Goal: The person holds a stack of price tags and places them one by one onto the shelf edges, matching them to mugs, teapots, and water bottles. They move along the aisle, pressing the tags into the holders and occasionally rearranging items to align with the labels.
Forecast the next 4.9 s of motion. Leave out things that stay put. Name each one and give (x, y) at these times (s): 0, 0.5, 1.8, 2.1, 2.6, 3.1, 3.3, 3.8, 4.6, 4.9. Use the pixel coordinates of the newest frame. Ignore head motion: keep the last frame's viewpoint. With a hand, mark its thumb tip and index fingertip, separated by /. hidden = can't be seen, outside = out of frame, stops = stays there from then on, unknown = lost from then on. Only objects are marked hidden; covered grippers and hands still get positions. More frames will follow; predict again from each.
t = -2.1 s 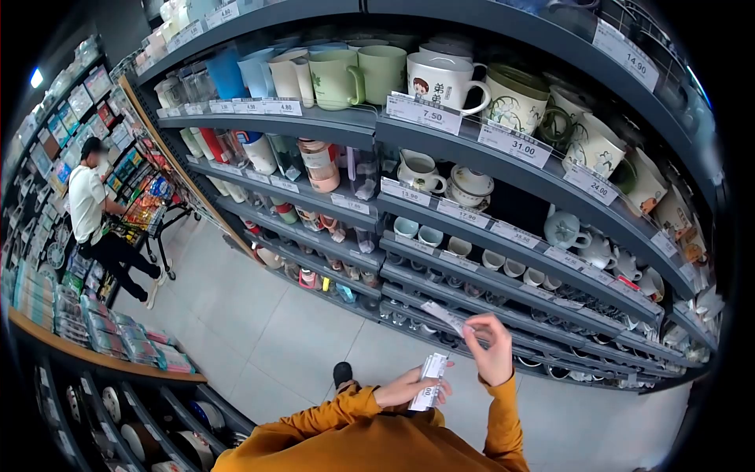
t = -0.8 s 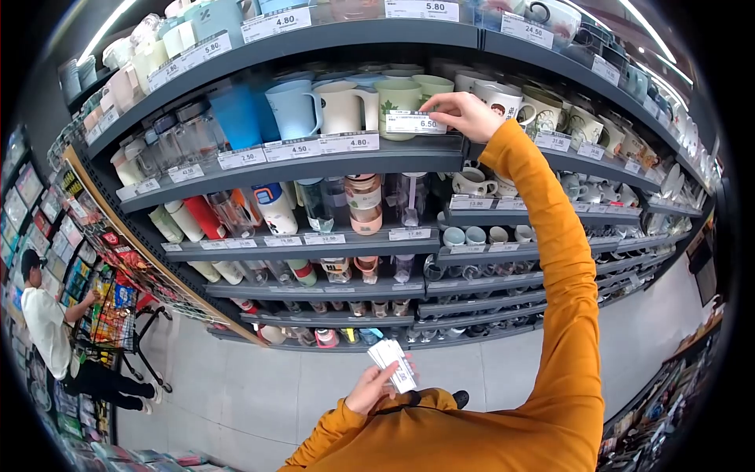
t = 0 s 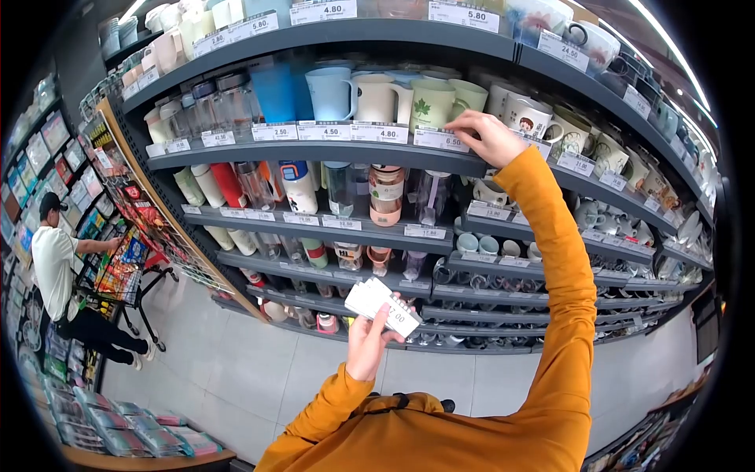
stack of white price tags: (382, 308) (351, 304) (368, 366) (343, 324) (334, 277) (330, 256) (322, 262) (321, 329) (233, 355) (187, 323)
47.00 price tag: (389, 309) (374, 293) (394, 251) (383, 215) (381, 225) stops
38.50 price tag: hidden hidden (370, 366) (345, 324) (335, 277) (339, 253) (339, 258) (344, 323) (251, 351) (199, 322)
53.80 price tag: hidden hidden hidden hidden hidden hidden hidden (322, 333) (234, 357) (187, 327)
left hand: (383, 306)/(395, 295) (363, 300)/(379, 291) (368, 364)/(387, 371) (344, 322)/(359, 336) (336, 275)/(347, 289) (340, 254)/(348, 263) (328, 260)/(345, 271) (323, 328)/(348, 339) (233, 356)/(258, 366) (185, 326)/(205, 334)
right hand: (458, 132)/(452, 125) (403, 307)/(410, 299) (413, 256)/(414, 252) (397, 216)/(398, 213) (393, 221)/(393, 217) (357, 262)/(360, 253) (353, 266)/(359, 250) (360, 340)/(367, 315) (263, 378)/(268, 349) (205, 338)/(213, 321)

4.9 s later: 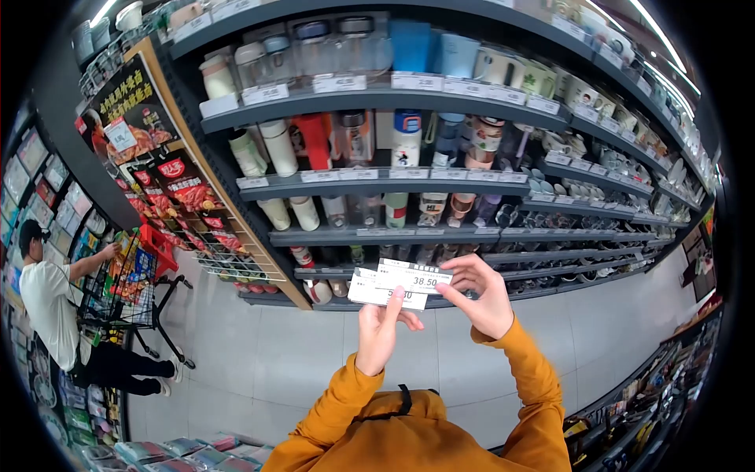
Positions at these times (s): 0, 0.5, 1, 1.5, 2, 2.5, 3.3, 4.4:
stack of white price tags: (386, 289) (315, 307) (315, 279) (324, 255) (320, 224) (319, 209) (256, 239) (214, 251)
38.50 price tag: (414, 278) (334, 297) (346, 249) (341, 216) (336, 226) (339, 230) (315, 227) (315, 227)
53.80 price tag: (388, 294) (319, 311) (318, 283) (326, 259) (322, 230) (322, 213) (277, 236) (283, 170)
left hand: (396, 290)/(414, 294) (314, 305)/(334, 316) (316, 274)/(330, 285) (325, 252)/(340, 264) (321, 219)/(335, 230) (321, 204)/(334, 216) (261, 236)/(276, 242) (210, 246)/(227, 240)
right hand: (442, 290)/(444, 267) (354, 302)/(355, 293) (363, 258)/(364, 256) (353, 216)/(354, 216) (348, 224)/(349, 225) (348, 227)/(349, 227) (285, 238)/(291, 231) (291, 166)/(291, 163)

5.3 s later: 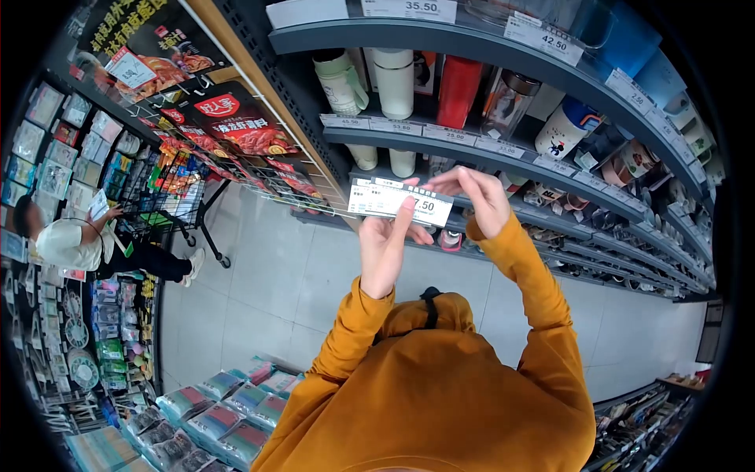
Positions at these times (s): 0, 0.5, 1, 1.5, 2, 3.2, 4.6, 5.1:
stack of white price tags: (399, 203) (435, 184) (445, 187) (405, 168) (323, 177) (285, 201) (283, 190) (283, 188)
47.50 price tag: (401, 203) (448, 186) (478, 187) (438, 116) (334, 117) outside outside outside
51.90 price tag: hidden hidden hidden (408, 168) (325, 178) (286, 201) (284, 190) (284, 188)
left hand: (409, 201)/(413, 184) (454, 183)/(449, 168) (440, 181)/(464, 185) (393, 157)/(422, 153) (305, 169)/(345, 159) (265, 194)/(306, 184) (263, 184)/(303, 172) (262, 182)/(302, 169)
right hand: (454, 174)/(434, 181) (481, 198)/(474, 172) (503, 195)/(499, 177) (480, 128)/(471, 98) (375, 130)/(369, 87) outside outside outside

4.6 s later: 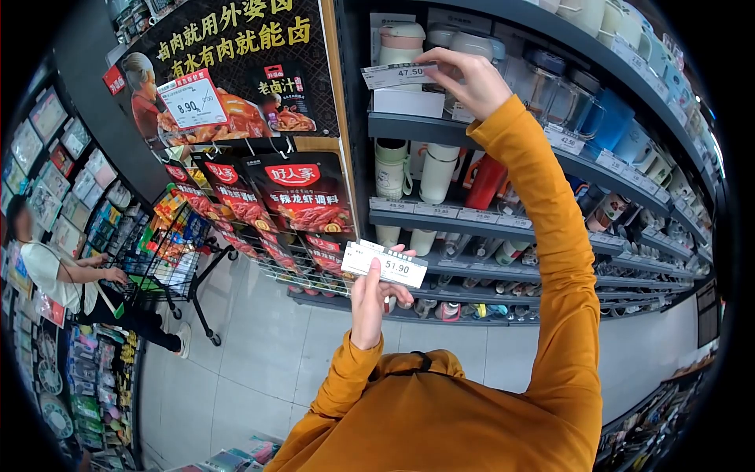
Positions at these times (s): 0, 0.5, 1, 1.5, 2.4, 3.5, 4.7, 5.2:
stack of white price tags: (385, 264) (385, 262) (383, 260) (378, 260) (375, 264) (392, 273) (365, 297) (371, 292)
47.50 price tag: (399, 74) (399, 72) (395, 75) (395, 74) (410, 96) (407, 105) stops
51.90 price tag: (386, 264) (386, 263) (384, 260) (378, 260) (377, 265) (394, 275) (365, 300) (371, 296)
left hand: (369, 258)/(398, 249) (369, 256)/(398, 246) (367, 254)/(397, 245) (362, 254)/(392, 245) (360, 259)/(390, 249) (382, 268)/(407, 257) (356, 294)/(382, 281) (361, 289)/(387, 274)
right hand: (430, 73)/(421, 62) (428, 69)/(415, 57) (421, 69)/(409, 58) (422, 68)/(409, 58) (433, 86)/(428, 78) (483, 116)/(474, 98) (421, 88)/(431, 85) (419, 92)/(426, 84)

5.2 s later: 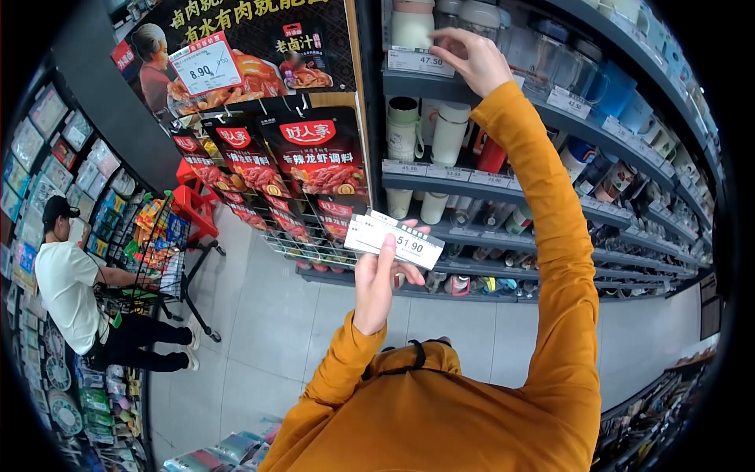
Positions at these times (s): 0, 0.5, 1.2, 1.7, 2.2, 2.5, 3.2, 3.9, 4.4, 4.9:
stack of white price tags: (394, 241) (390, 226) (396, 235) (363, 265) (347, 270) (343, 265) (372, 248) (417, 252) (479, 229) (518, 241)
51.90 price tag: (396, 241) (401, 226) (424, 203) (418, 214) (404, 215) (400, 221) stops
50.50 price tag: hidden hidden (402, 237) (365, 266) (350, 270) (346, 264) (393, 250) (451, 250) (518, 222) (531, 230)
19.80 price tag: hidden hidden hidden hidden hidden hidden hidden hidden (485, 227) (525, 235)
left hand: (384, 236)/(409, 223) (389, 224)/(403, 205) (396, 232)/(408, 230) (351, 263)/(376, 266) (337, 268)/(360, 278) (333, 264)/(356, 271) (381, 244)/(383, 231) (422, 248)/(434, 263) (489, 223)/(488, 223) (530, 233)/(533, 241)
right hand: (433, 50)/(439, 44) (437, 181)/(431, 177) (459, 211)/(451, 207) (422, 215)/(424, 212) (417, 216)/(418, 213) (413, 220)/(412, 218) (426, 254)/(419, 250) (473, 256)/(475, 256) (535, 240)/(530, 230) (541, 244)/(540, 240)

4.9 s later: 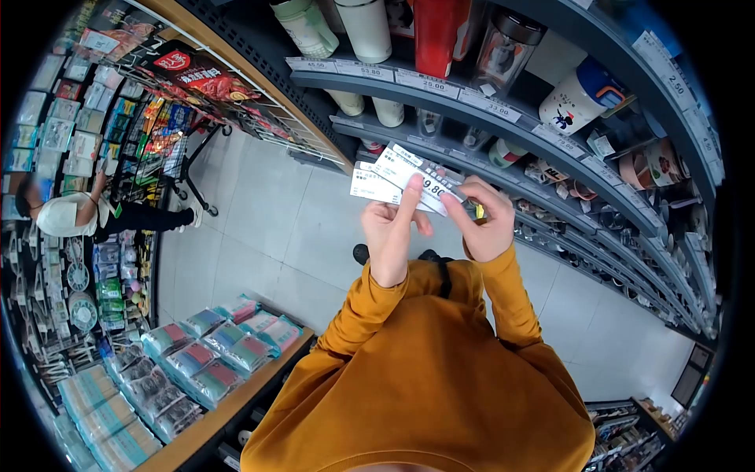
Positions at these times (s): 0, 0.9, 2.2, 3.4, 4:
stack of white price tags: (389, 186) (393, 168) (385, 198) (549, 272) (562, 279)
50.50 price tag: (431, 175) (439, 146) (411, 222) (572, 266) (585, 270)
19.80 price tag: (415, 179) (435, 149) (412, 201) (568, 202) (566, 206)
left hand: (413, 179)/(427, 193) (373, 165)/(397, 178) (399, 202)/(407, 207) (555, 272)/(562, 264) (568, 277)/(576, 269)
right hand: (446, 201)/(451, 194) (460, 176)/(457, 177) (435, 223)/(438, 217) (579, 208)/(579, 204) (577, 211)/(576, 208)

